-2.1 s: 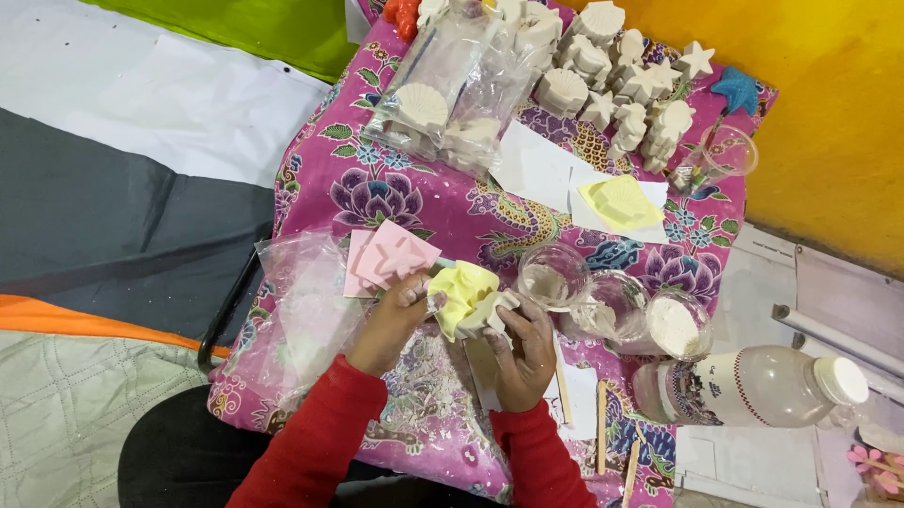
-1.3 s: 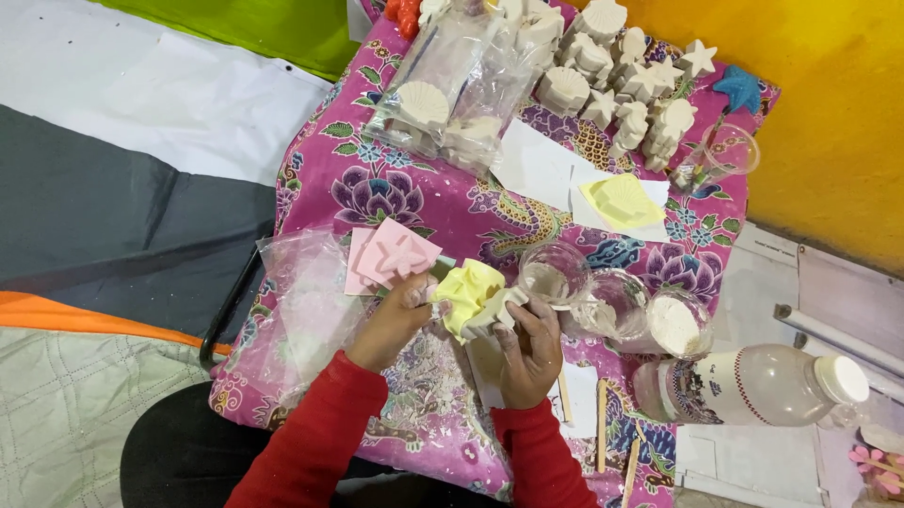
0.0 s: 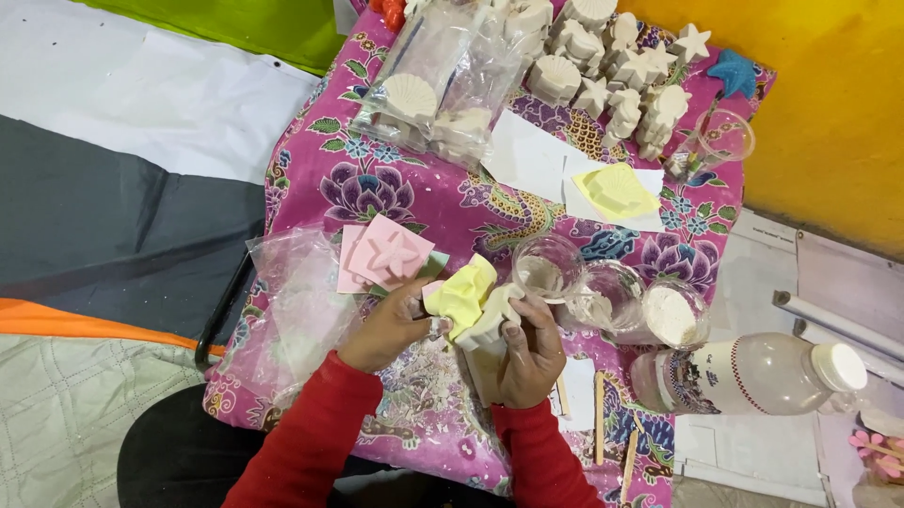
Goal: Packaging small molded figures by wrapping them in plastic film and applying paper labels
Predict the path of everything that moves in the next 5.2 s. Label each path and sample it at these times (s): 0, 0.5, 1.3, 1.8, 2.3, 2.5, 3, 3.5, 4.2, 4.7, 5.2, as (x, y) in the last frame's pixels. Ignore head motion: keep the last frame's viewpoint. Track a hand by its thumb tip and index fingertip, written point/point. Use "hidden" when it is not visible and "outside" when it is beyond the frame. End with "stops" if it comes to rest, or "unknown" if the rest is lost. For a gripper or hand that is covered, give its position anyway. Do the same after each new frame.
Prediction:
yellow silicone mold: (463, 294) (464, 289) (459, 280) (470, 284) (460, 290) (460, 288) (458, 285) (455, 285) (455, 290) (452, 311) (460, 302)
white plaster figure: (490, 317) (482, 319) (479, 300) (482, 311) (477, 314) (477, 313) (471, 314) (475, 311) (471, 319) (475, 322) (479, 329)
left hand: (455, 326)/(454, 292) (444, 303)/(436, 285) (439, 307)/(418, 284) (437, 296)/(417, 283) (442, 320)/(434, 274) (437, 311)/(430, 285) (434, 297)/(422, 278) (432, 298)/(421, 273) (434, 319)/(432, 287) (433, 324)/(444, 290) (440, 333)/(452, 294)
right hand: (508, 323)/(512, 306) (486, 328)/(495, 307) (472, 319)/(498, 283) (476, 322)/(507, 299) (463, 331)/(499, 299) (463, 331)/(499, 302) (460, 329)/(495, 305) (470, 330)/(510, 300) (460, 340)/(491, 313) (477, 347)/(493, 309) (480, 347)/(493, 310)

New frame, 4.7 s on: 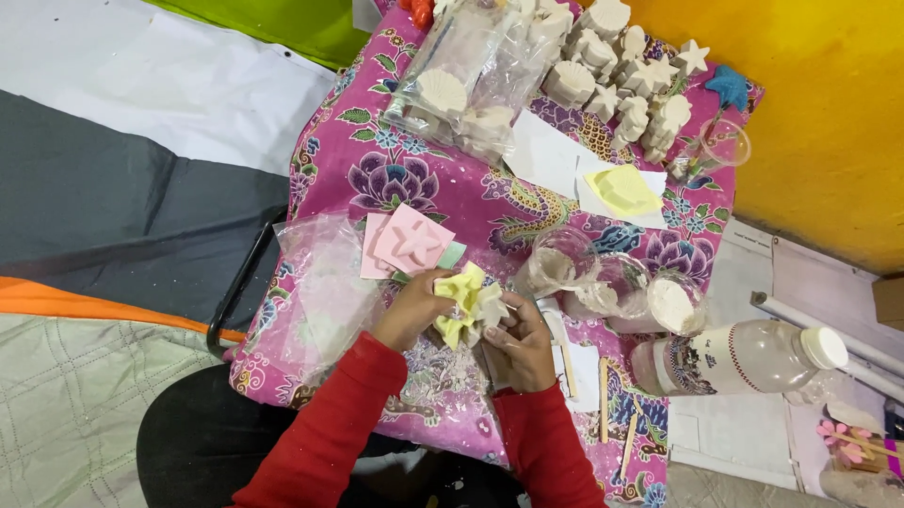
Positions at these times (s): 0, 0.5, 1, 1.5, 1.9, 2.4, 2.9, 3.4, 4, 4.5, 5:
yellow silicone mold: (458, 301) (466, 292) (503, 297) (474, 329) stops
white plaster figure: (487, 309) (494, 314) (490, 296) (490, 265) (481, 262) (471, 262) (464, 254) (477, 249) (480, 250) (476, 252) (471, 257)
wooden craft stick: (603, 402) (603, 402) (603, 402) (607, 382) (610, 367) (618, 358) (490, 237) (492, 239) (493, 249) (490, 250) (484, 261)
left hand: (450, 310)/(459, 279) (458, 318)/(467, 282) (484, 323)/(478, 281) (477, 240)/(494, 244) (465, 243)/(487, 238) (450, 240)/(481, 232) (450, 260)/(467, 232) (479, 266)/(484, 251) (477, 272)/(485, 260) (469, 259)/(482, 234) (461, 275)/(474, 242)
right hand: (490, 331)/(504, 297) (496, 331)/(506, 297) (478, 327)/(497, 291) (589, 370)/(592, 363) (611, 384)/(609, 377) (624, 379)/(626, 358) (499, 257)/(493, 236) (505, 263)/(501, 246) (503, 270)/(498, 256) (490, 276)/(493, 256) (490, 275)/(490, 256)

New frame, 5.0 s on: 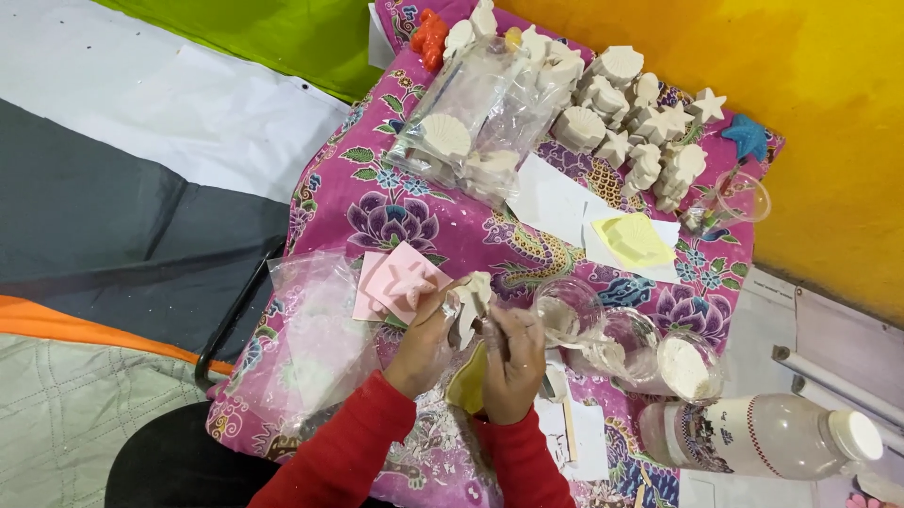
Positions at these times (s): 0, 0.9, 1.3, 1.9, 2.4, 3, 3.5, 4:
white plaster figure: (470, 303) (453, 293) (461, 297) (447, 299) (448, 298) (436, 290) (439, 275) (454, 269)
wooden craft stick: (482, 312) (453, 308) (466, 299) (461, 299) (449, 304) (436, 311) (454, 303) (455, 300)
left hand: (459, 322)/(474, 289) (440, 291)/(460, 276) (437, 288)/(461, 287) (426, 272)/(461, 257) (436, 274)/(458, 271) (399, 265)/(442, 259) (424, 258)/(445, 240) (447, 258)/(458, 232)
right hand: (488, 326)/(489, 306) (468, 333)/(464, 310) (480, 322)/(474, 305) (484, 325)/(471, 308) (468, 325)/(454, 307) (456, 333)/(442, 314) (478, 342)/(464, 309) (469, 329)/(463, 307)

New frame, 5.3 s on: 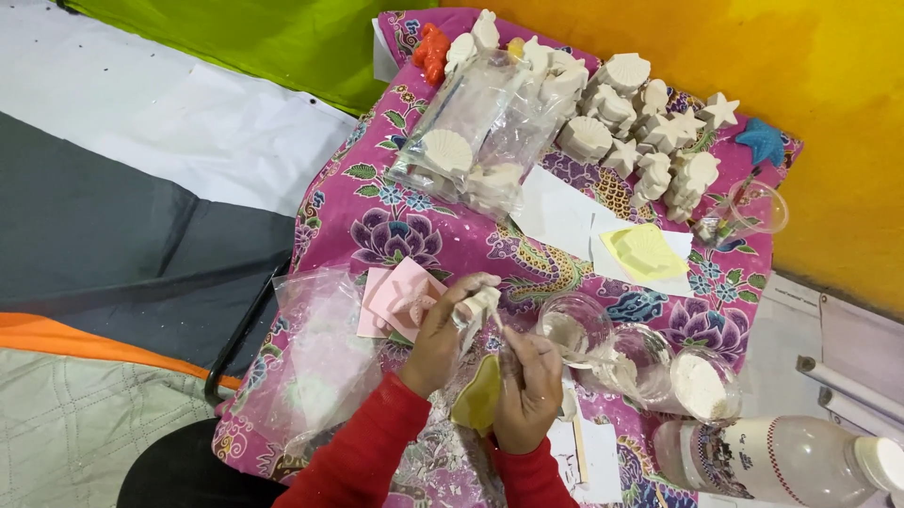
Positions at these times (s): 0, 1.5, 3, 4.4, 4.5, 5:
white plaster figure: (476, 310) (480, 324) (475, 314) (468, 324) stops
wooden craft stick: (499, 322) (501, 327) (468, 334) (504, 324) (501, 323) (486, 323)
left hand: (474, 309)/(485, 279) (462, 343)/(498, 300) (473, 341)/(478, 307) (462, 301)/(488, 293) (460, 298)/(484, 295) (460, 290)/(489, 301)
right hand: (504, 354)/(507, 330) (510, 348)/(510, 333) (487, 356)/(481, 340) (509, 345)/(509, 329) (509, 346)/(506, 329) (500, 346)/(500, 330)

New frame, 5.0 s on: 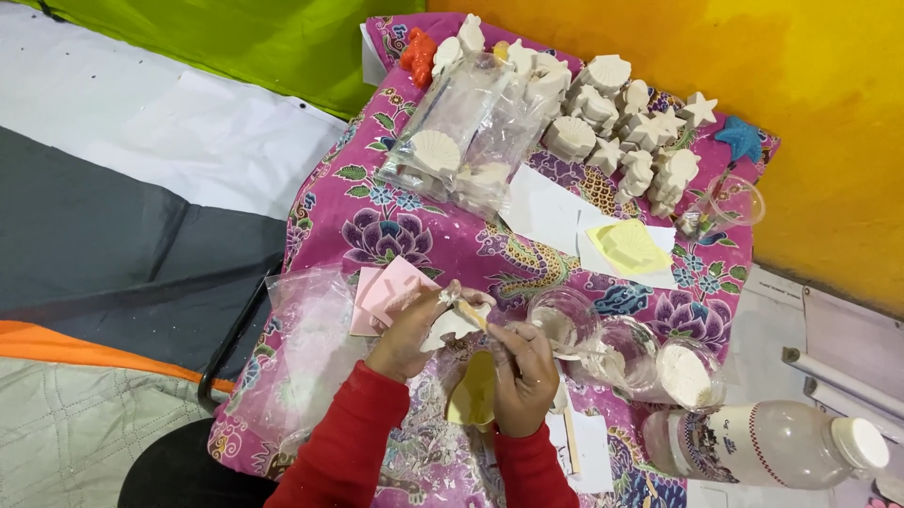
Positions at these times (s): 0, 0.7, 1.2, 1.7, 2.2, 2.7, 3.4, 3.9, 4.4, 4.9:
white plaster figure: (453, 325) (452, 332) (459, 333) (469, 330) (466, 328) (458, 307) (452, 310) (450, 304) (443, 300) (442, 296)
wooden craft stick: (477, 319) (482, 327) (482, 325) (502, 328) (490, 325) (451, 334) (458, 328) (435, 341) (445, 332) (441, 333)
left hand: (451, 288)/(480, 298) (456, 295)/(482, 310) (452, 357)/(484, 307) (463, 312)/(484, 298) (458, 311)/(484, 296) (443, 290)/(470, 274) (447, 288)/(467, 273) (436, 277)/(469, 279) (425, 271)/(454, 268) (423, 275)/(455, 264)
right hand: (491, 341)/(490, 325) (495, 344)/(495, 321) (495, 345)/(498, 320) (506, 349)/(510, 319) (496, 349)/(497, 336) (464, 355)/(460, 340) (473, 346)/(463, 333) (450, 357)/(445, 343) (460, 349)/(454, 337) (451, 353)/(446, 337)

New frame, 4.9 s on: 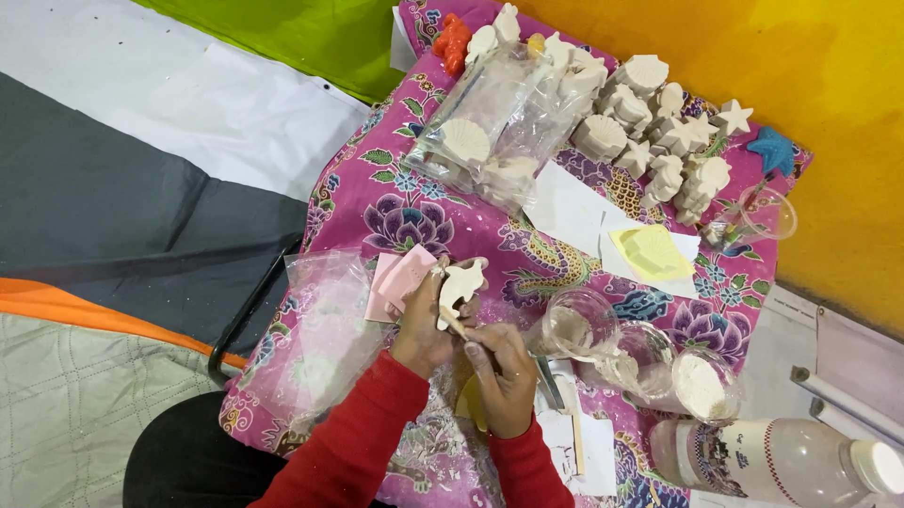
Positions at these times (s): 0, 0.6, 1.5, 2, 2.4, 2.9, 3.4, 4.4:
white plaster figure: (459, 289) (457, 289) (480, 309) (472, 301) (471, 300) (475, 309) (477, 326) (472, 325)
wooden craft stick: (458, 326) (466, 323) (478, 319) (481, 326) (473, 332) (478, 329) (507, 316) (509, 313)
left hand: (441, 267)/(474, 258) (435, 260)/(468, 254) (472, 276)/(503, 279) (467, 276)/(491, 268) (457, 273)/(479, 274) (468, 295)/(490, 279) stops
right hand: (467, 347)/(463, 331) (474, 343)/(473, 329) (486, 342)/(484, 324) (490, 345)/(487, 328) (486, 350)/(486, 335) (490, 346)/(489, 334) (515, 339)/(513, 323) (514, 334)/(514, 318)

